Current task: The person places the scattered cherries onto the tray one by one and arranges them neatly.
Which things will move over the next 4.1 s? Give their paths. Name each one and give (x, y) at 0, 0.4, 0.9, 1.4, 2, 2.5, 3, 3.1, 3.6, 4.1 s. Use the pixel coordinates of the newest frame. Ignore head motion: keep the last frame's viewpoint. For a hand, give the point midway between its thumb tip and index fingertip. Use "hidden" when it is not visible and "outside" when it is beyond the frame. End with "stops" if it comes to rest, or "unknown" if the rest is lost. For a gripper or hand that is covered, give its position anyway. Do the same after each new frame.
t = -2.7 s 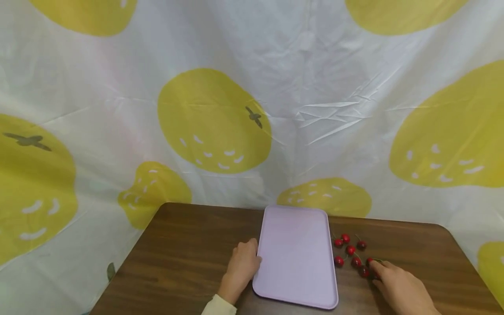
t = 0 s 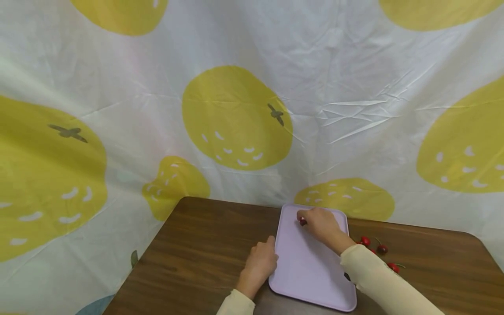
red cherry: (393, 268) (393, 268) (393, 268) (393, 268) (393, 268) (393, 268) (392, 266) (392, 266) (392, 264) (385, 249)
right hand: (302, 219) (302, 219) (302, 218) (307, 217) (349, 221) (380, 239) (381, 257) (380, 259) (382, 260) (375, 244)

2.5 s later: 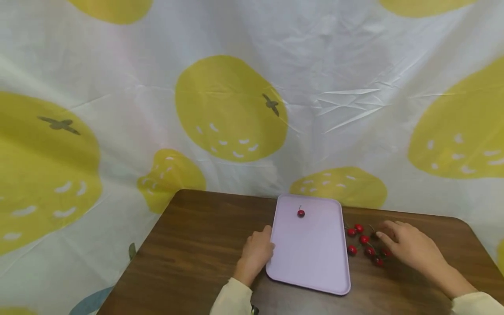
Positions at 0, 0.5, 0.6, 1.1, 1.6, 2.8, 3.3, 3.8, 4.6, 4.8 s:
red cherry: (385, 253) (385, 252) (385, 251) (384, 250) (378, 236) (321, 215) (315, 214) (313, 214) stops
right hand: (373, 226) (374, 244) (373, 246) (375, 247) (368, 232) (317, 214) (310, 213) (308, 213) (311, 210) (317, 209)

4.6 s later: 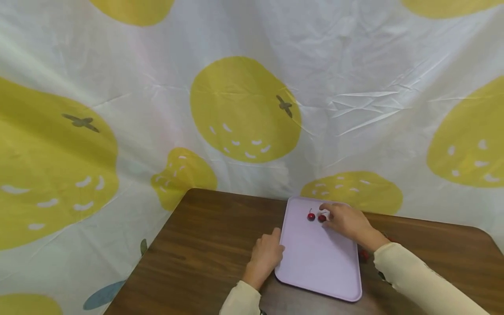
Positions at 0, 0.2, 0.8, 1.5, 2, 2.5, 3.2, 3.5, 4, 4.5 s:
dark red cherry: (388, 242) (388, 242) (388, 242) (389, 241) (389, 240) (365, 231) (336, 220) stops
right hand: (321, 214) (328, 213) (373, 213) (378, 233) (380, 235) (363, 225) (332, 217) (330, 216) stops

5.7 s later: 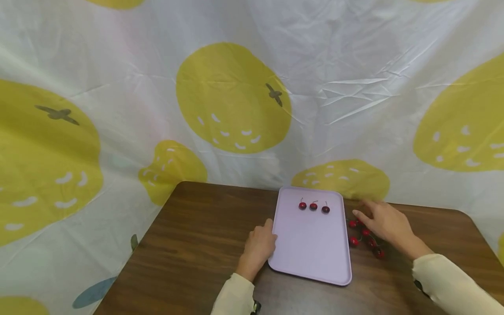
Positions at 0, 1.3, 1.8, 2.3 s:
red cherry: hidden (362, 218) (359, 206) (329, 207)
right hand: (352, 204) (356, 213) (353, 205) (324, 205)

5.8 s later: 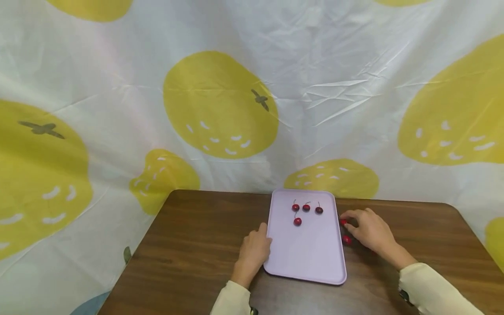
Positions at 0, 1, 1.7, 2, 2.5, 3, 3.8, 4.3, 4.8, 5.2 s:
red cherry: (343, 222) (329, 216) (311, 223) stops
red cherry: hidden hidden (359, 231) (359, 231) (359, 231) (359, 231) hidden hidden (359, 225) (339, 217)
right hand: (341, 218) (326, 214) (309, 220) (307, 221) (306, 219) (308, 217) (345, 218) (351, 222) (350, 221) (335, 214)

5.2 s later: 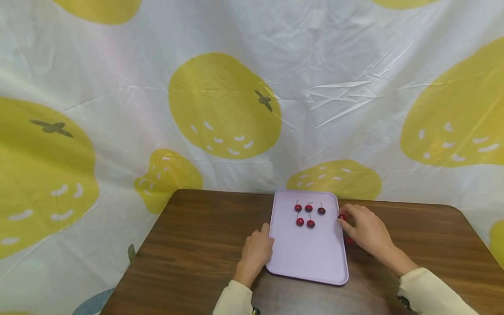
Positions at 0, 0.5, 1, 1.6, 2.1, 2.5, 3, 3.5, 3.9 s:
red cherry: (342, 217) (324, 221) (323, 225) stops
right hand: (337, 215) (321, 219) (320, 223) (318, 222) (319, 221) (328, 211) (345, 217) (342, 231) (342, 234)

